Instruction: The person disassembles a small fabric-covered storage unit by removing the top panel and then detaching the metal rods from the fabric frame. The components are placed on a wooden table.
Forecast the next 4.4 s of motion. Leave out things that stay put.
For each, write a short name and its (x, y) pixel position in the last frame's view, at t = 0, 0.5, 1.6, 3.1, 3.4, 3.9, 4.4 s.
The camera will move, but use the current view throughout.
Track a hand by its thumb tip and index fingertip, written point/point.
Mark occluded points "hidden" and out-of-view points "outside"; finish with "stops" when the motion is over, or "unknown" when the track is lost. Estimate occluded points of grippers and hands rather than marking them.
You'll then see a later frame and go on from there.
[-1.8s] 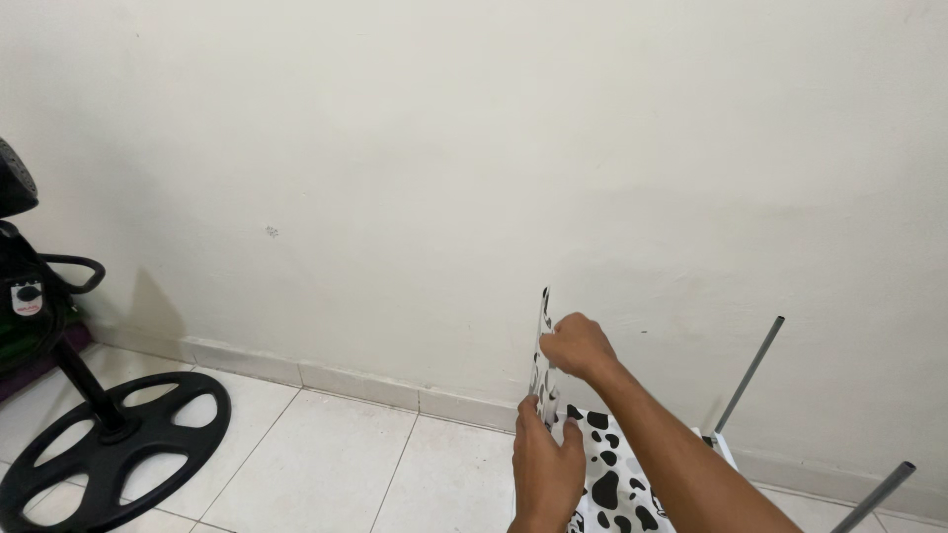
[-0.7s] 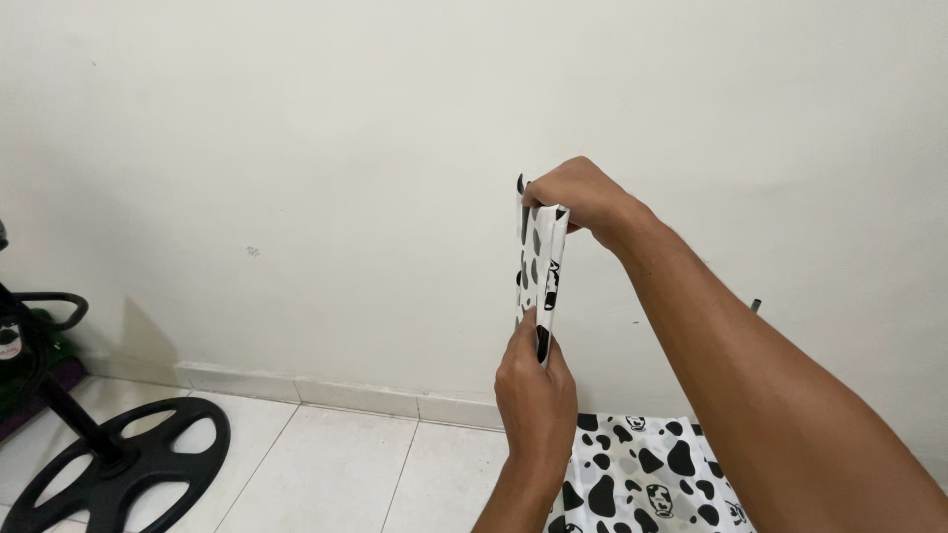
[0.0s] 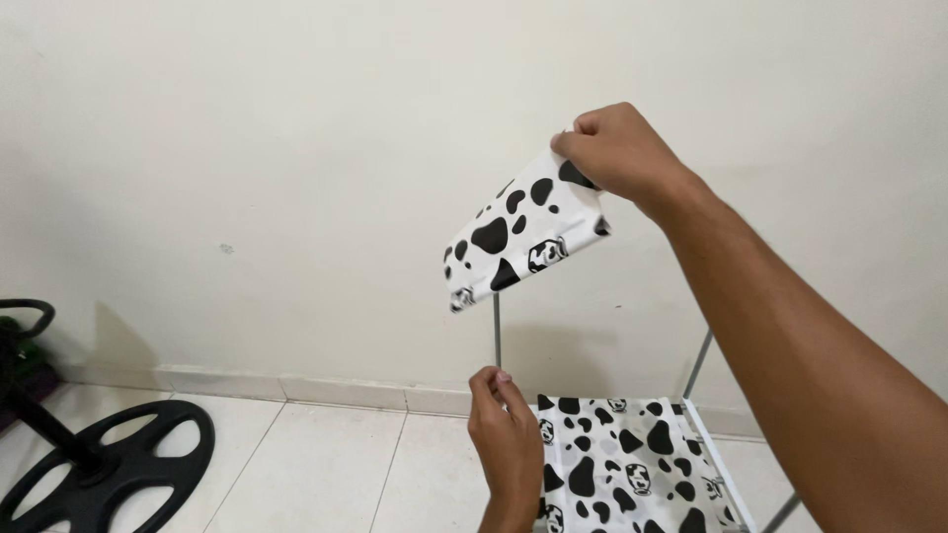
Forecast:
cow-print fabric panel: (521, 231) (616, 310) (589, 432) (611, 428) stops
gray metal rod: (502, 400) (484, 395) (477, 427) (490, 440) (494, 442) (498, 441) (529, 364)
left hand: (504, 379)/(505, 377) (487, 370)/(490, 370) (485, 419)/(493, 424) (502, 500)/(501, 483) (506, 501)/(506, 492) (508, 506)/(507, 487) (506, 499)/(504, 471)
right hand: (559, 146)/(569, 173) (632, 282)/(628, 277) (629, 500)/(612, 477) (509, 375)/(506, 421) (502, 383)/(504, 422) (504, 375)/(510, 420) (511, 341)/(519, 362)

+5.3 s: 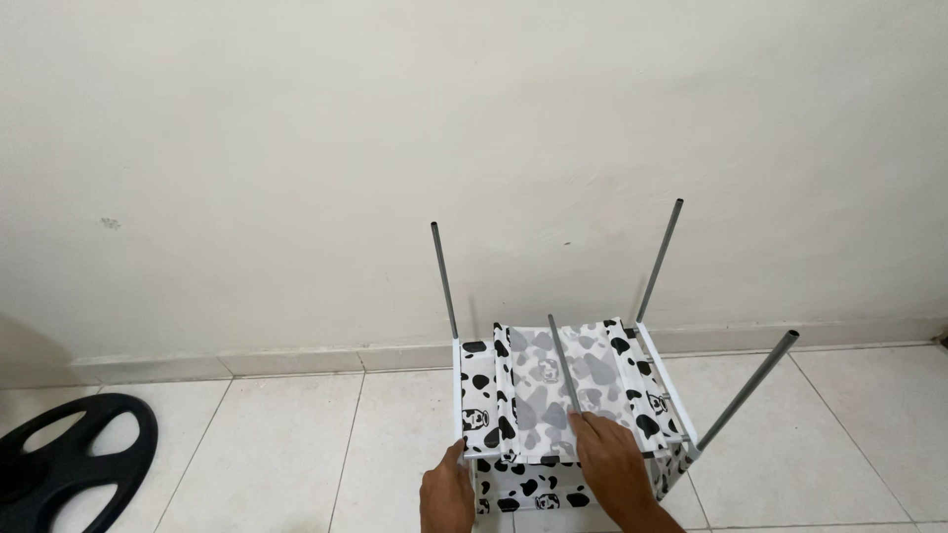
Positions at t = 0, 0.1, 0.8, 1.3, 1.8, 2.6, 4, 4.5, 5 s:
gray metal rod: (567, 378) (569, 380) (583, 394) stops
gray metal rod: (747, 389) (747, 389) (747, 389) (762, 415) (767, 416) (760, 411) (656, 337) (589, 377) (591, 390)
left hand: (459, 471)/(459, 443) (460, 470)/(460, 443) (462, 468)/(461, 439) (602, 455)/(589, 433) (707, 474)/(698, 459) (706, 478)/(697, 458) (587, 378)/(579, 371) (600, 402)/(571, 373) (600, 422)/(591, 401)
right hand: (577, 438)/(574, 414) (577, 456)/(574, 424) (599, 446)/(604, 417) (796, 359)/(756, 354) (800, 347)/(775, 388) (785, 336)/(788, 378) (734, 297)/(691, 309) (615, 457)/(619, 443) (599, 455)/(607, 441)

